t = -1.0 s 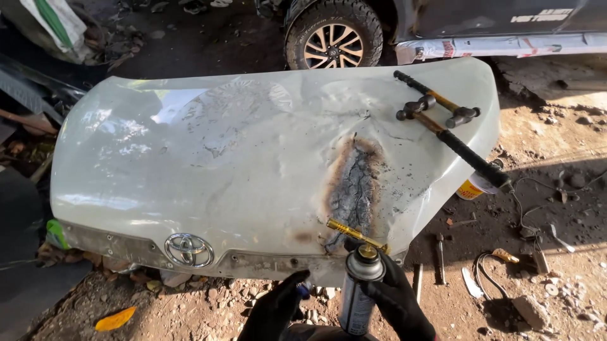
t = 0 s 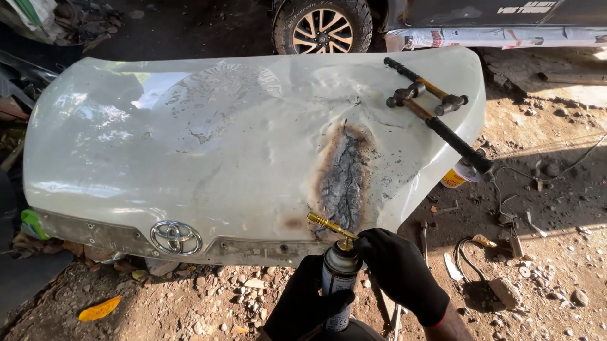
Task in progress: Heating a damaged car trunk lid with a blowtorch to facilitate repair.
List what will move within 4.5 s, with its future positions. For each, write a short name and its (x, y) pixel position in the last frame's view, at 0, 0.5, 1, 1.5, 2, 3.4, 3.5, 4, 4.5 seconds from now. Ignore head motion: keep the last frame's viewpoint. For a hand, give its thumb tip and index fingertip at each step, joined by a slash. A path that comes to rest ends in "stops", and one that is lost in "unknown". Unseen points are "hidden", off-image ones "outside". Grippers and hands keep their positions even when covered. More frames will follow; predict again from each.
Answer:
small blue lighter: hidden hidden hidden (318, 261) (296, 246) (297, 230) (299, 227) stops
left hand: (347, 297)/(332, 262) (348, 302)/(334, 266) (349, 302)/(336, 270) (317, 266)/(324, 249) (289, 249)/(294, 235) (286, 218)/(304, 234) (287, 217)/(305, 232) (288, 217)/(305, 230) (289, 222)/(313, 232)
right hand: (363, 247)/(356, 241) (363, 261)/(355, 248) (365, 257)/(358, 249) stops

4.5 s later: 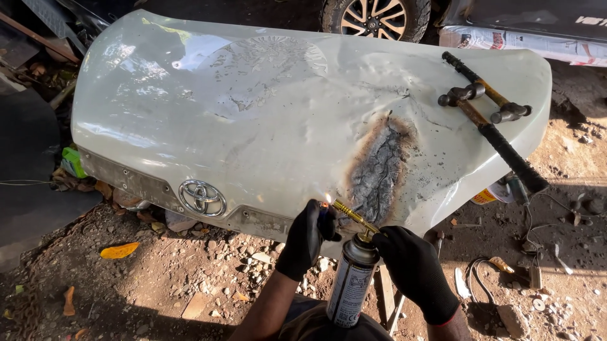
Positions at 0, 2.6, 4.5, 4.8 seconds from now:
gas canister blowtorch with brass nozzle: (355, 270) (412, 269) (357, 243) (361, 240)
right hand: (384, 248)/(376, 237) (383, 265)/(422, 228) (341, 236)/(390, 227) (339, 231)/(395, 225)

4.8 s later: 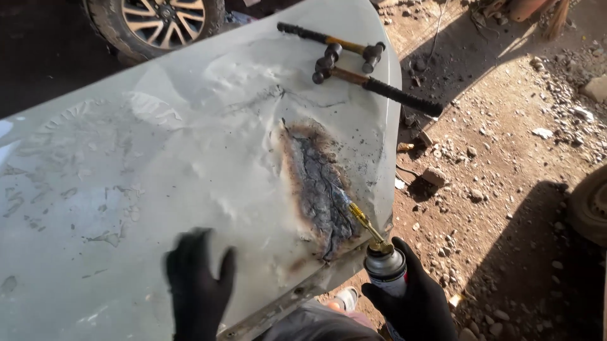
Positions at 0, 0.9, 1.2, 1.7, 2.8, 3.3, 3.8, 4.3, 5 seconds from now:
gas canister blowtorch with brass nozzle: (388, 278) (380, 272) (381, 268) (376, 257) (376, 259) (373, 259) (372, 262) stops
left hand: (235, 250)/(212, 232) (212, 244)/(183, 228) (214, 247)/(184, 229) (244, 211)/(216, 186) stops
right hand: (364, 288)/(397, 237) (357, 284)/(387, 234) (356, 280)/(384, 232) (353, 269)/(389, 219) (352, 270)/(388, 222) (351, 270)/(385, 221) (350, 273)/(383, 223) stops

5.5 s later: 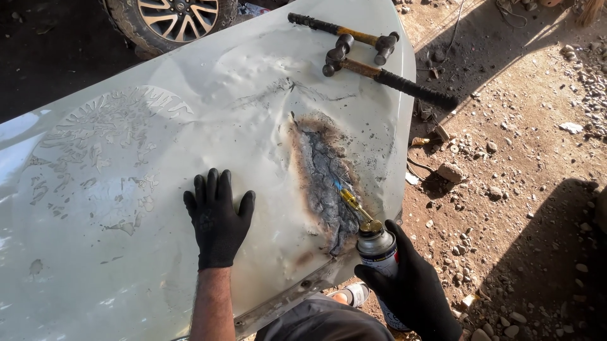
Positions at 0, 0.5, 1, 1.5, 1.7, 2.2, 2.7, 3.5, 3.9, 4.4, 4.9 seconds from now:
gas canister blowtorch with brass nozzle: (380, 260) (384, 266) (389, 273) (387, 273) (386, 272) (386, 262) (389, 232) (387, 222) (379, 225) (374, 232) (353, 242)
right hand: (356, 270)/(392, 222) (360, 276)/(395, 229) (365, 283)/(396, 234) (365, 284)/(396, 235) (363, 283)/(394, 234) (363, 274)/(397, 225) (369, 247)/(399, 193) (364, 234)/(394, 176) (359, 234)/(384, 178) (353, 244)/(378, 184) (337, 259)/(368, 197)

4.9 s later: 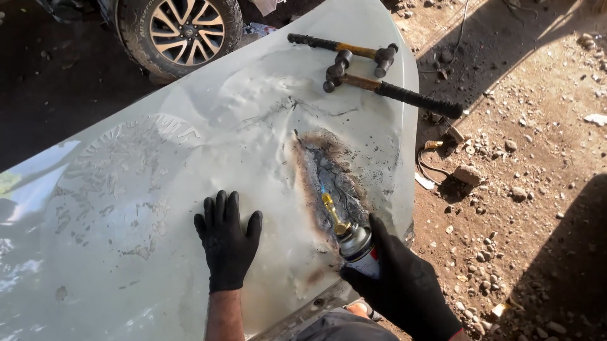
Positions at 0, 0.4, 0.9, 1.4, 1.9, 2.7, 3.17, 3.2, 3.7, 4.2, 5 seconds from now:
gas canister blowtorch with brass nozzle: (361, 257) (358, 262) (362, 260) (362, 258) (360, 259) (367, 250) (374, 245) (374, 244) (371, 243) (370, 233) (370, 230)
right hand: (346, 275)/(375, 211) (342, 281)/(369, 217) (342, 276)/(373, 215) (345, 276)/(375, 213) (340, 277)/(371, 215) (345, 267)/(379, 212) (349, 257)/(381, 200) (350, 256)/(382, 200) (348, 252)/(380, 199) (347, 240)/(376, 191) (349, 236)/(380, 189)

